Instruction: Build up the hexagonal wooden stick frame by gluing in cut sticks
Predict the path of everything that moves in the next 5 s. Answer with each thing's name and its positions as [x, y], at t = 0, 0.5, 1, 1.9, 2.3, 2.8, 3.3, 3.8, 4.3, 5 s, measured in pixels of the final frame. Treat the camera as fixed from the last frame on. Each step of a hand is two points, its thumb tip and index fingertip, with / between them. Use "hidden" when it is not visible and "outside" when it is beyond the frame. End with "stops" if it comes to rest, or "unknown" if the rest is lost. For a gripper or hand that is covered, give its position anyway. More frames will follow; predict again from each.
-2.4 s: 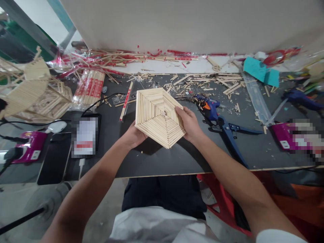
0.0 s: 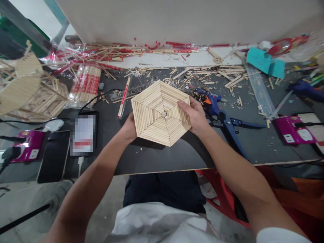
hexagonal wooden stick frame: [162, 113] [159, 105] [165, 108] [160, 121] [159, 122] [163, 127] [165, 139] [164, 134] [160, 120] [162, 120]
left hand: [148, 110]/[149, 112] [142, 102]/[140, 100] [145, 104]/[145, 103] [143, 106]/[143, 109] [142, 113]/[142, 109] [144, 111]/[144, 111] [150, 123]/[147, 116] [146, 142]/[151, 119] [147, 130]/[146, 116] [153, 122]/[152, 114]
right hand: [179, 101]/[177, 100] [193, 91]/[179, 97] [167, 135]/[165, 130] [235, 74]/[222, 95] [197, 90]/[195, 105] [181, 107]/[179, 106] [174, 117]/[175, 114] [184, 146]/[171, 117] [169, 129]/[166, 113] [157, 110]/[157, 112]

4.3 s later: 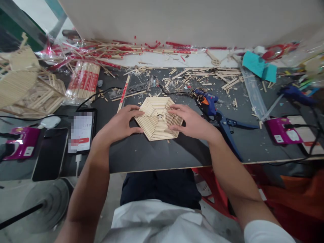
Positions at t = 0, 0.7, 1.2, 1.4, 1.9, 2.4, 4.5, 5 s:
pair of disposable chopsticks: [124, 94] [124, 94] [124, 94] [124, 94] [124, 94] [125, 91] [180, 109] [182, 104]
left hand: [146, 128]/[145, 115] [152, 120]/[151, 112] [157, 121]/[156, 108] [156, 123]/[157, 112] [158, 128]/[159, 123] [124, 102]/[119, 103] [126, 57]/[115, 52] [125, 24]/[116, 29]
right hand: [168, 128]/[165, 112] [156, 109]/[156, 110] [161, 100]/[162, 103] [200, 74]/[195, 87] [176, 105]/[176, 106] [169, 110]/[168, 108] [170, 102]/[177, 110] [170, 102]/[177, 110]

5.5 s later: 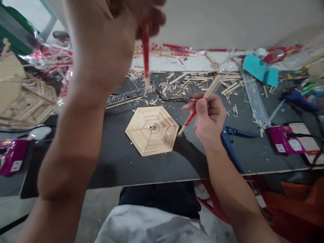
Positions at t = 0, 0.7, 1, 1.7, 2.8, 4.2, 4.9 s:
pair of disposable chopsticks: [199, 105] [165, 107] [163, 103] [162, 97] [167, 96] [152, 119] [152, 119]
pair of disposable chopsticks: [146, 51] [153, 96] [157, 99] [158, 95] [164, 95] [150, 115] [148, 117]
empty red and clear chopstick wrappers: hidden hidden hidden hidden hidden [181, 104] [132, 87]
left hand: outside/[152, 4] [158, 100]/[157, 98] [157, 101]/[159, 100] [154, 109]/[154, 110] [152, 106]/[150, 99] [135, 128]/[130, 133] [135, 77]/[136, 91]
right hand: [202, 100]/[194, 100] [157, 115]/[157, 114] [155, 114]/[157, 115] [155, 112]/[157, 117] [162, 111]/[164, 118] [185, 113]/[182, 121] [147, 126]/[146, 124]

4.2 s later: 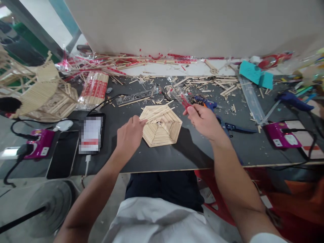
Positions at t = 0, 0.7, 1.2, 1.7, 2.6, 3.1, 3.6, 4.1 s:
empty red and clear chopstick wrappers: [183, 100] [143, 87] hidden hidden hidden hidden hidden hidden
bunch of chopsticks in red and clear sleeves: hidden hidden hidden hidden [131, 60] [137, 57] [142, 40] [161, 64]
left hand: [143, 122]/[139, 127] [145, 79]/[145, 91] [121, 71]/[105, 59] [143, 71]/[138, 64] [140, 65]/[142, 61] [142, 61]/[144, 62] [131, 19]/outside [170, 51]/[173, 58]
right hand: [187, 107]/[184, 116] [154, 119]/[153, 119] [153, 123]/[152, 125] [152, 124]/[151, 126] [152, 123]/[151, 127] [152, 124]/[151, 126] [155, 123]/[153, 124] [165, 109]/[167, 101]

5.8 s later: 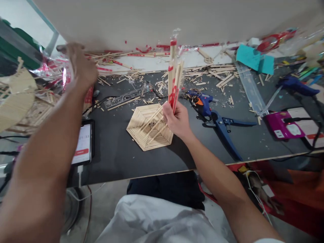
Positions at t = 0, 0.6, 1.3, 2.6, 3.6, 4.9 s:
bunch of chopsticks in red and clear sleeves: [174, 81] [155, 99] [172, 106] [202, 121] [163, 125] [160, 128]
left hand: [97, 62]/[84, 48] [175, 80]/[156, 100] [185, 109]/[171, 117] [170, 132]/[169, 134] [158, 119]/[158, 118] [142, 122]/[141, 124]
right hand: [165, 104]/[166, 113] [149, 126]/[152, 123] [162, 119]/[163, 111] [193, 109]/[201, 124] [163, 137]/[169, 135] [168, 133]/[178, 137]

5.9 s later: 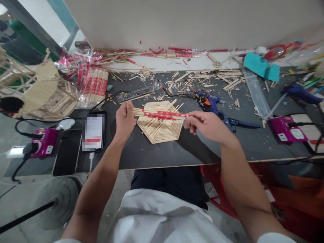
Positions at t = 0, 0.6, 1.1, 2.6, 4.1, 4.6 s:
bunch of chopsticks in red and clear sleeves: [159, 115] [163, 98] [157, 91] [163, 84] [175, 61] hidden
left hand: [131, 100]/[133, 112] [137, 98]/[134, 112] [129, 97]/[134, 110] [125, 96]/[127, 108] [148, 109]/[153, 110] [135, 113]/[140, 107]
right hand: [185, 118]/[183, 121] [196, 77]/[191, 83] [176, 60]/[181, 73] unknown

